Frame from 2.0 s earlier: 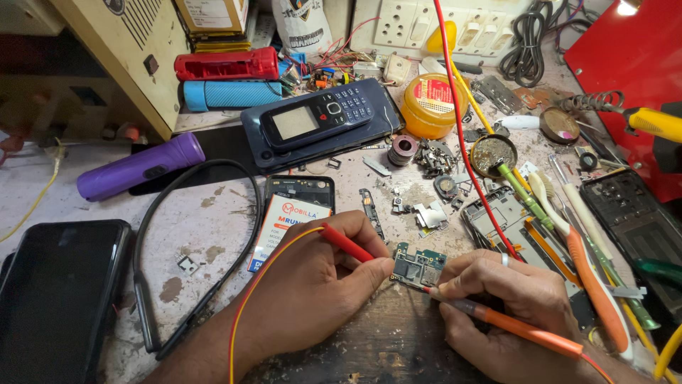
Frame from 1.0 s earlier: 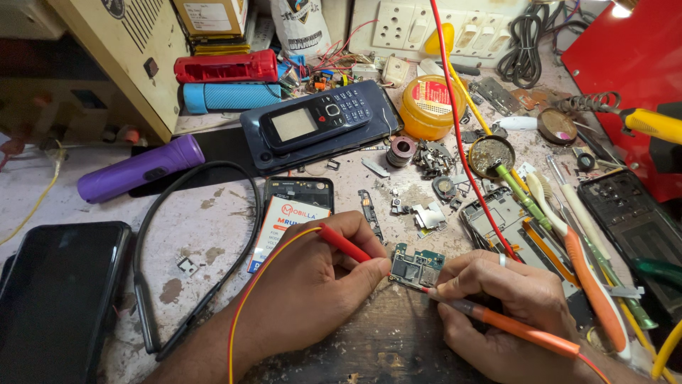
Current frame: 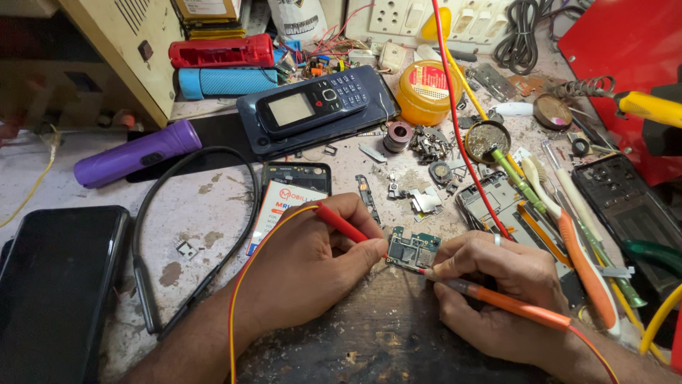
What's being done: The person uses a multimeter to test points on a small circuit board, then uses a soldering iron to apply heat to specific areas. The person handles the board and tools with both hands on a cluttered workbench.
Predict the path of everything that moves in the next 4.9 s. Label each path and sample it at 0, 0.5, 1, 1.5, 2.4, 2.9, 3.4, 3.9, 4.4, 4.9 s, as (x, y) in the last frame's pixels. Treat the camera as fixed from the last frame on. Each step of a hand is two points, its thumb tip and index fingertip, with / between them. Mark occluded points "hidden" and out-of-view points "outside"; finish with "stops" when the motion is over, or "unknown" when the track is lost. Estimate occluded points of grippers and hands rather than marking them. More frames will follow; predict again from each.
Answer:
orange test probe with LED: (498, 300) (498, 300) (497, 300) (490, 299) stops
right hand: (439, 287)/(445, 274) (440, 286)/(448, 275) (439, 286)/(445, 275) (431, 290)/(439, 274) (429, 290)/(435, 272) (431, 293)/(437, 275) (426, 292)/(433, 272) (429, 290)/(433, 271) stops

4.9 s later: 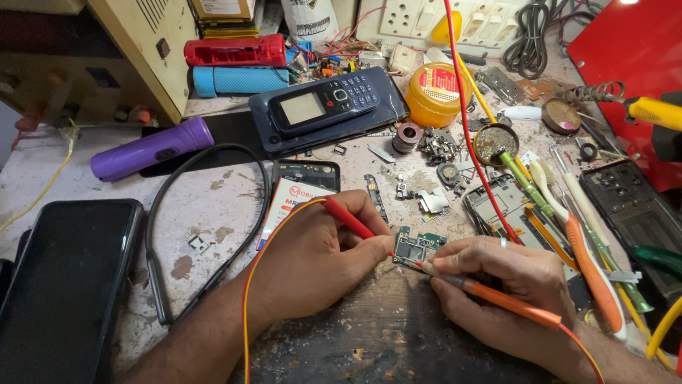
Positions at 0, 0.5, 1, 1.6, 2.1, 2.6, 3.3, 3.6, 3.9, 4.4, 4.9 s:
small green circuit board: (420, 251) (420, 250) (420, 250) (424, 259) (427, 264) (425, 253) (419, 241) stops
red test probe: (351, 221) (353, 223) (353, 223) (349, 217) (348, 212) (372, 233) stops
orange test probe with LED: (493, 295) (492, 295) (492, 296) (573, 287) (508, 281) (586, 287) (520, 289) (549, 295) (530, 313) (527, 301) (526, 299)
left hand: (391, 248)/(379, 246) (392, 247)/(380, 247) (390, 247)/(378, 248) (396, 240)/(382, 240) (394, 225)/(380, 228) (414, 253)/(402, 249) (411, 244)/(397, 247) (406, 251)/(392, 248) stops
right hand: (441, 286)/(442, 268) (445, 289)/(445, 272) (448, 290)/(448, 271) (519, 238)/(522, 223) (456, 310)/(451, 223) (496, 242)/(478, 215) (453, 281)/(459, 242) (480, 278)/(488, 269) (469, 287)/(480, 278) (462, 283)/(475, 273) (462, 284)/(472, 271)

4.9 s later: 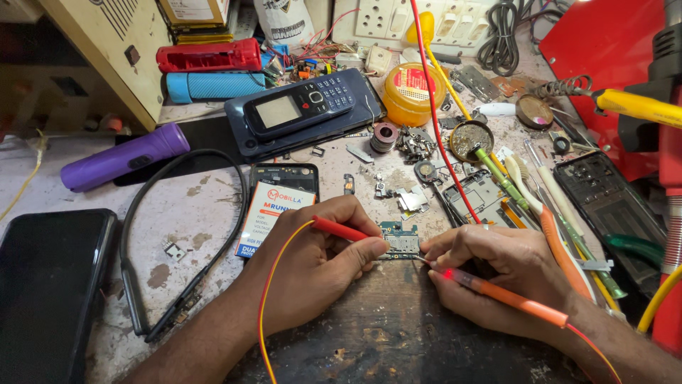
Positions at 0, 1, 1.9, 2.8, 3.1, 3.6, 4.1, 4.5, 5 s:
red test probe: (342, 230) (342, 230) (346, 233) (372, 252) (372, 251) (362, 244) stops
orange test probe with LED: (498, 292) (500, 291) (504, 279) (501, 281) (501, 280) (502, 282) stops
left hand: (381, 248)/(368, 248) (380, 246)/(370, 250) (383, 251)/(371, 248) (405, 268)/(393, 252) (403, 269)/(392, 255) (398, 256)/(386, 248) stops

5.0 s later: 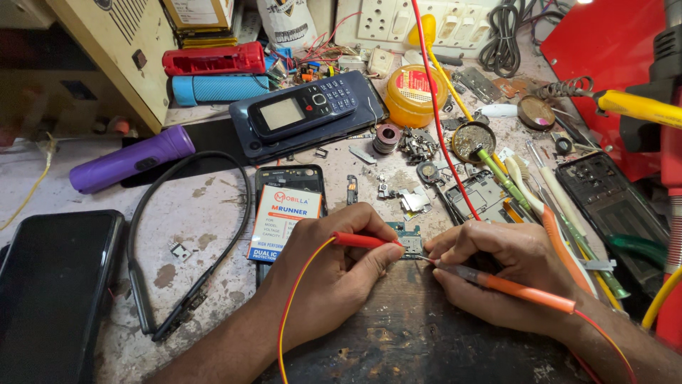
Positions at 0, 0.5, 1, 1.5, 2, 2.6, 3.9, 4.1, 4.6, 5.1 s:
small green circuit board: (402, 240) (402, 240) (402, 240) (402, 240) (390, 246) (400, 243) (410, 246) (412, 247) (447, 236) (391, 269)
red test probe: (364, 241) (370, 249) (372, 250) (338, 222) (323, 213) (335, 218) (343, 222) (341, 231) (336, 220) (328, 216)
orange test probe with LED: (504, 285) (503, 281) (503, 280) (518, 291) (485, 285) (505, 291) (510, 271) (523, 277) (561, 264) (450, 307)
left hand: (396, 254)/(386, 251) (403, 265)/(389, 255) (404, 266)/(393, 254) (379, 226)/(369, 219) (370, 212)/(357, 209) (380, 205)/(371, 207) (378, 226)/(369, 216) (387, 226)/(377, 215) (378, 220)/(366, 212) (367, 211)/(356, 204)
right hand: (440, 275)/(453, 267) (441, 270)/(456, 263) (441, 272)/(454, 264) (454, 250)/(460, 220) (419, 271)/(433, 245) (432, 273)/(455, 229) (443, 273)/(455, 228) (445, 271)/(463, 225) (476, 262)/(505, 208) (401, 291)/(398, 263)

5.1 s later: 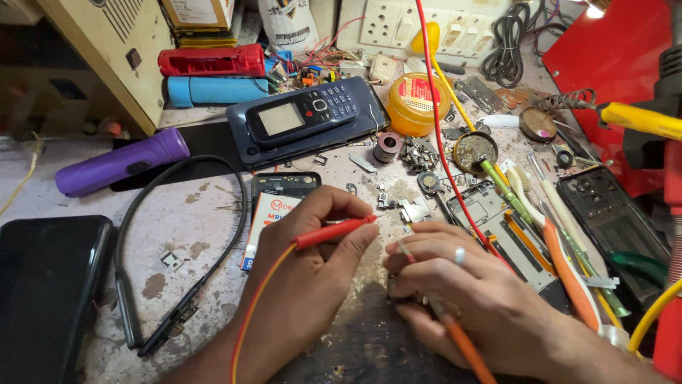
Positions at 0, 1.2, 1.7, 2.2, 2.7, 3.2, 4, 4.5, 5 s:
small green circuit board: (399, 290) (425, 272) (421, 271) stops
red test probe: (334, 230) (349, 249) (354, 253) stops
orange test probe with LED: (456, 330) (502, 308) (523, 305) (536, 312) (552, 309) (530, 332) (525, 328) (521, 310) (522, 314)
left hand: (374, 228)/(362, 219) (391, 254)/(381, 255) (385, 267)/(378, 259) (388, 272)/(381, 264) stops
right hand: (405, 310)/(405, 283) (444, 293)/(462, 265) (458, 294)/(472, 250) (475, 301)/(492, 303) (487, 298)/(493, 287) (472, 323)/(477, 310) (465, 305)/(455, 290) (464, 287)/(468, 278) (465, 288)/(470, 283)

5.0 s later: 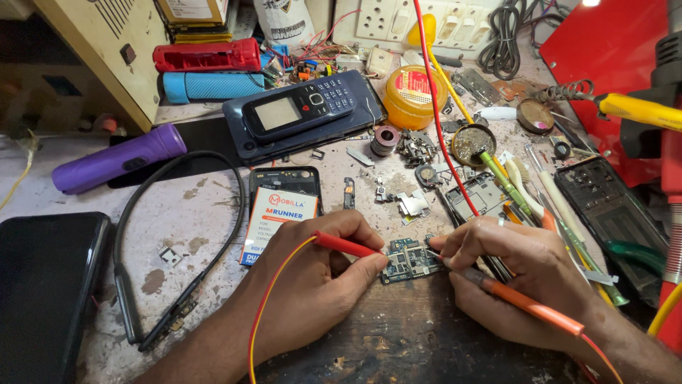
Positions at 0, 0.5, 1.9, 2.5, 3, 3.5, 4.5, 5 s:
orange test probe with LED: (516, 299) (519, 296) (519, 294) (516, 292) (514, 291) (514, 292) (511, 289) (507, 286)

